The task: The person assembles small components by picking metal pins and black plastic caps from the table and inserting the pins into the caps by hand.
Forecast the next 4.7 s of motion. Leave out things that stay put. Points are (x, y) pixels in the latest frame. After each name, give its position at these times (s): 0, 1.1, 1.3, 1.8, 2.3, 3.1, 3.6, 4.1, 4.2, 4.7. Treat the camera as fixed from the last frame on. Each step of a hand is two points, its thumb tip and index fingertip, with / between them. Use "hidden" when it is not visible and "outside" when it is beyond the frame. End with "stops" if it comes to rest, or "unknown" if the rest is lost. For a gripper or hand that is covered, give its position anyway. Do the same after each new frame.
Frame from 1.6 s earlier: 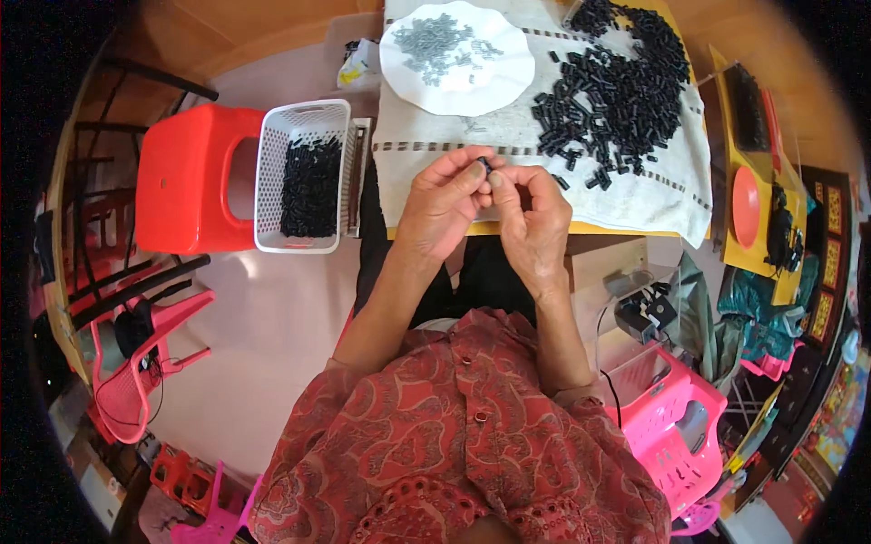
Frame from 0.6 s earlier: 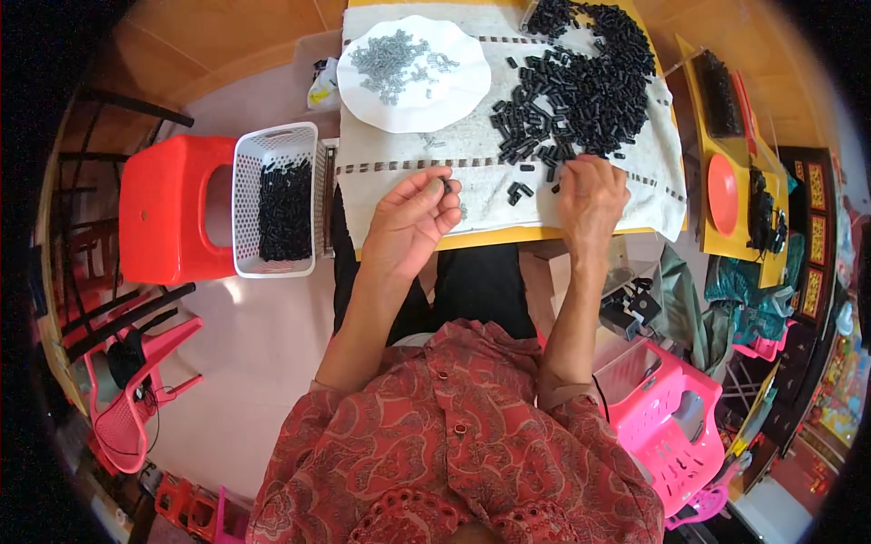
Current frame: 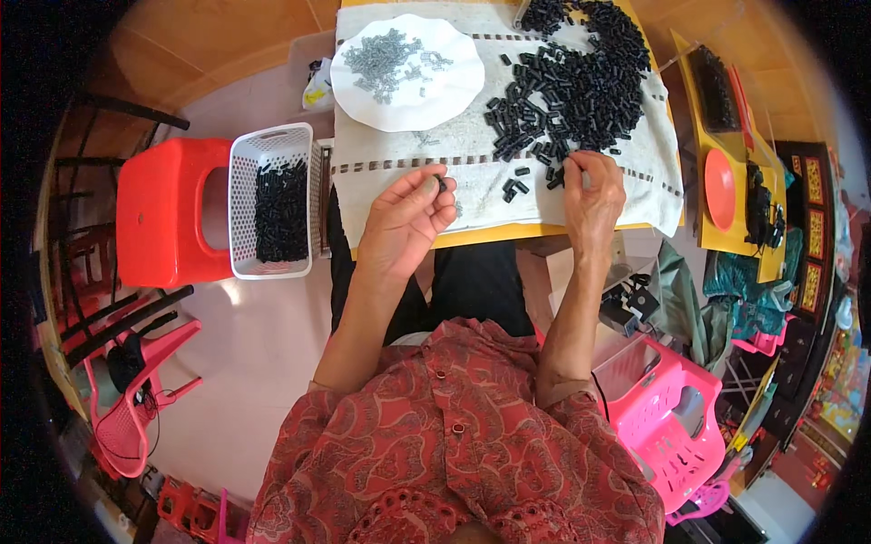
black plastic cap: (440, 184) (439, 173) (444, 176) (452, 179) (455, 184) (458, 186) stops
black plastic cap: hidden hidden (495, 176) (473, 191) (469, 192) (466, 195) (462, 194) (463, 194) stops
left hand: (429, 185)/(441, 168) (424, 179)/(439, 158) (428, 179)/(440, 161) (436, 185)/(447, 165) (437, 187)/(449, 166) (445, 191)/(455, 169) (446, 193)/(455, 172) stops
right hand: (576, 163)/(577, 157) (533, 151)/(538, 147) (498, 183)/(508, 164) (477, 201)/(487, 178) (475, 202)/(480, 184) (471, 204)/(476, 193) (469, 206)/(475, 200) (469, 204)/(476, 200) (468, 207)/(478, 201) (464, 211)/(477, 204)

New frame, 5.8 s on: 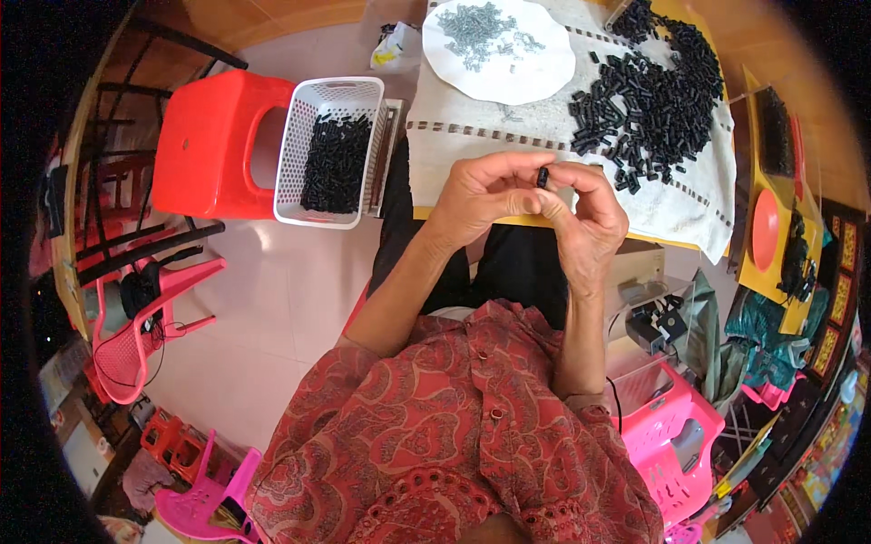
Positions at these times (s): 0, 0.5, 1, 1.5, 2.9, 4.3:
black plastic cap: hidden hidden hidden (578, 185) (571, 191) (556, 189)
left hand: (535, 202)/(547, 158) (539, 200)/(544, 163) (444, 128)/(446, 107) (326, 146)/(315, 143) (535, 187)/(542, 176) (542, 189)/(553, 180)
right hand: (536, 192)/(554, 174) (537, 192)/(560, 184) (573, 178)/(580, 169) (622, 195)/(627, 191) (573, 199)/(578, 192) (561, 191)/(562, 189)

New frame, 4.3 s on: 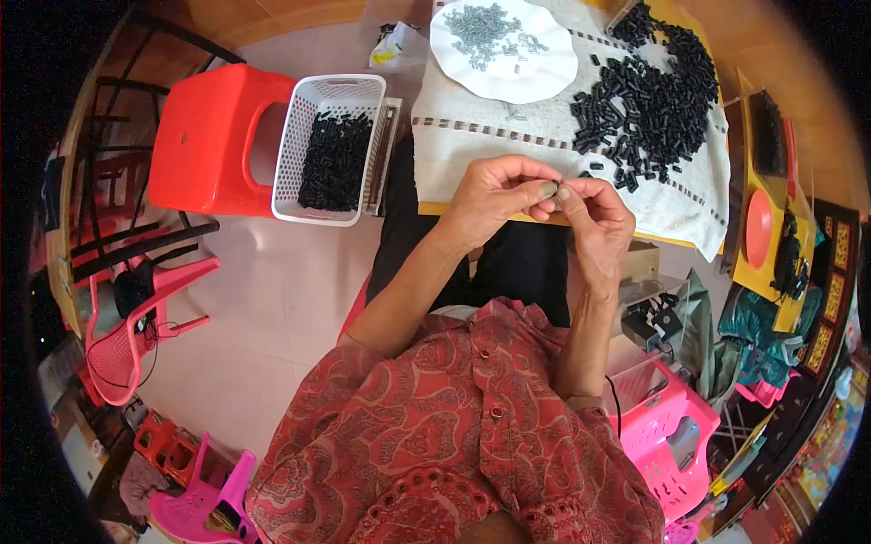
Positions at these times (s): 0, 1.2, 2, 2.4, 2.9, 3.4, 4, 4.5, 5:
black plastic cap: (558, 186) (502, 133) (515, 144) (512, 144) (500, 144) (503, 144) (509, 147) (517, 149) (523, 150)
black plastic cap: hidden hidden hidden hidden hidden hidden hidden (570, 156) (550, 165)
left hand: (546, 186)/(555, 177) (485, 134)/(499, 116) (498, 142)/(509, 128) (499, 144)/(510, 130) (491, 143)/(500, 130) (494, 143)/(502, 132) (499, 145)/(509, 135) (506, 146)/(518, 134) (512, 150)/(523, 136)
right hand: (564, 188)/(564, 186) (538, 153)/(543, 149) (529, 162)/(534, 160) (523, 157)/(529, 159) (524, 161)/(529, 163) (618, 164)/(620, 158) (606, 145)/(611, 139) (574, 160)/(574, 144) (556, 175)/(560, 159)

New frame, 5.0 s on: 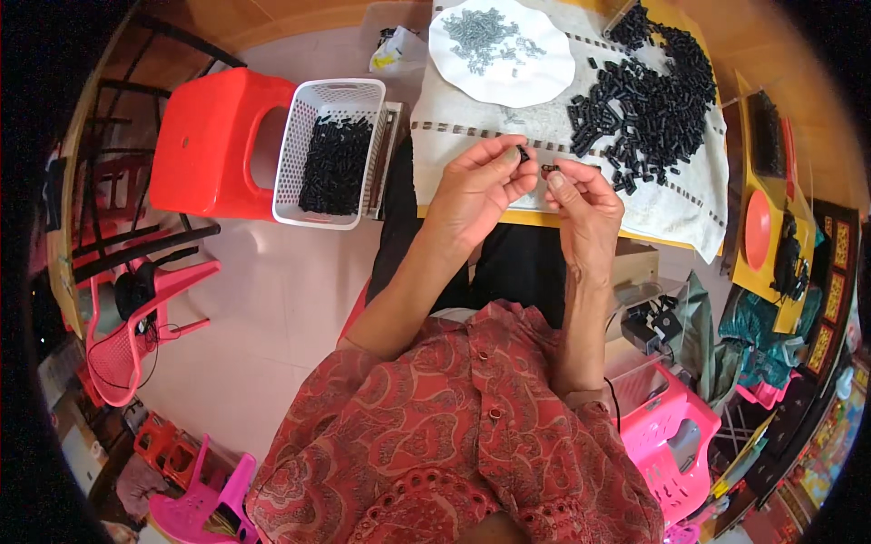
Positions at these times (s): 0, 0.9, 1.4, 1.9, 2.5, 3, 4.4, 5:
black plastic cap: (521, 154) (527, 157) (531, 161) (530, 161) (533, 164) (543, 174) (552, 186) (553, 191)
black plastic cap: (548, 169) (537, 165) (541, 169) (536, 169) (537, 172) (547, 185) (550, 192) (551, 195)
left hand: (510, 154)/(521, 139) (512, 155)/(523, 142) (519, 162)/(528, 147) (518, 160)/(528, 146) (521, 162)/(532, 148) (526, 171)/(542, 154) (536, 185)/(555, 159) (542, 218)/(554, 173)
right hand: (554, 178)/(558, 162) (541, 174)/(545, 162) (538, 177)/(548, 173) (538, 178)/(547, 173) (534, 182)/(545, 177) (537, 193)/(560, 190) (542, 204)/(567, 175) (545, 205)/(566, 187)

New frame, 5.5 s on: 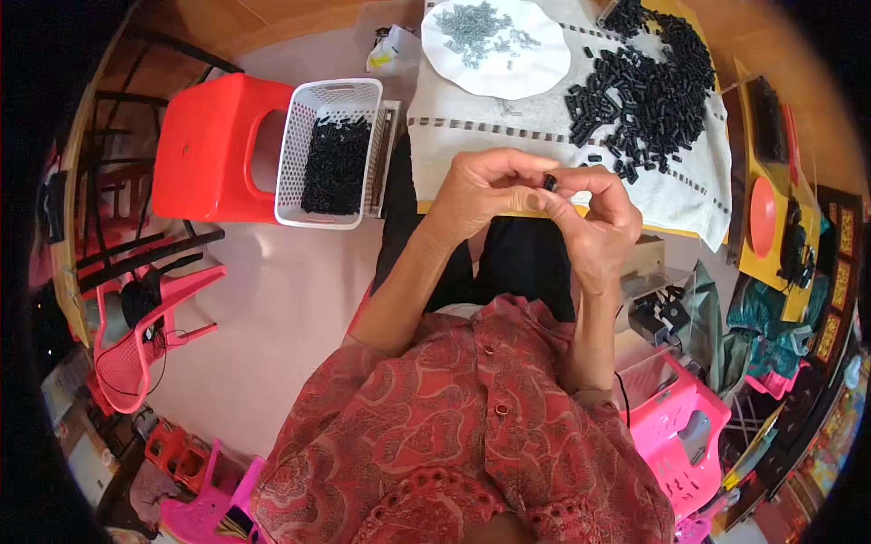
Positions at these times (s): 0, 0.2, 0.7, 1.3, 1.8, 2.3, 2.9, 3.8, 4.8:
black plastic cap: hidden hidden hidden (581, 164) (581, 164) (587, 164) (536, 160) (505, 149) (499, 142)
small metal pin: hidden hidden hidden hidden hidden hidden hidden (514, 118) (510, 151)
left hand: (540, 204)/(551, 165) (539, 195)/(548, 155) (408, 121)/(407, 107) (351, 126)/(339, 121) (448, 122)/(441, 105) (494, 151)/(489, 133) (517, 161)/(527, 144) (497, 158)/(506, 133) (489, 149)/(497, 129)
right hand: (542, 192)/(563, 179) (538, 188)/(560, 173) (544, 177)/(554, 158) (626, 191)/(629, 186) (610, 168)/(610, 160) (582, 170)/(591, 159) (537, 178)/(542, 155) (524, 126)/(527, 118) (523, 159)/(525, 154)

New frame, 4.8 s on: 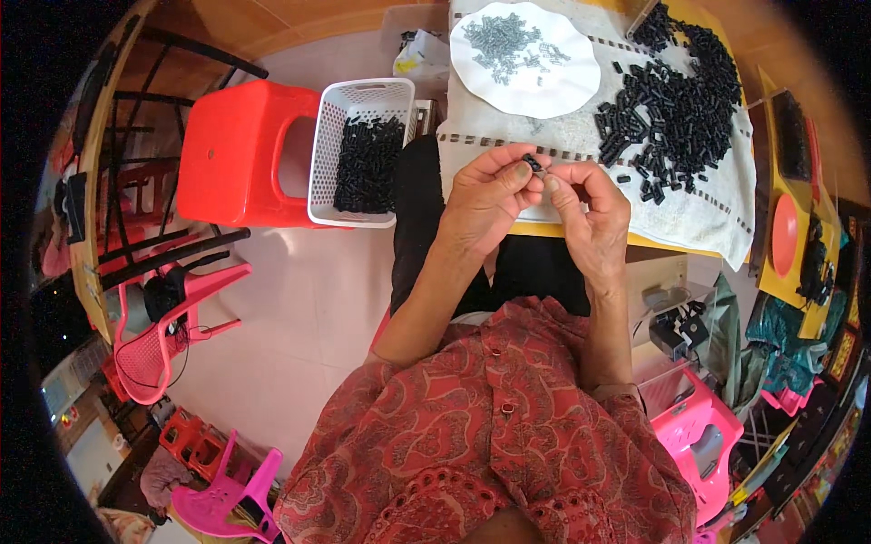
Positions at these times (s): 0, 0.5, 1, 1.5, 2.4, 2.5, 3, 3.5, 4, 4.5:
black plastic cap: (531, 162) (542, 169) (537, 172) (533, 173) (539, 178) (540, 177) (541, 175) (540, 176) (541, 174) (549, 174)
black plastic cap: hidden hidden hidden hidden hidden hidden hidden hidden (661, 152) (601, 175)
left hand: (520, 168)/(528, 148) (532, 176)/(540, 153) (527, 178)/(538, 161) (521, 175)/(531, 158) (528, 180)/(539, 162) (528, 179)/(539, 161) (529, 177)/(540, 160) (529, 176)/(539, 161) (529, 177)/(540, 159) (536, 176)/(546, 159)
right hand: (554, 180)/(556, 175) (557, 182)/(561, 181) (549, 182)/(554, 188) (642, 172)/(644, 172) (656, 160)/(660, 158) (651, 161)/(654, 161) (651, 170)/(651, 169) (671, 160)/(673, 155) (663, 159)/(664, 155) (606, 183)/(606, 166)

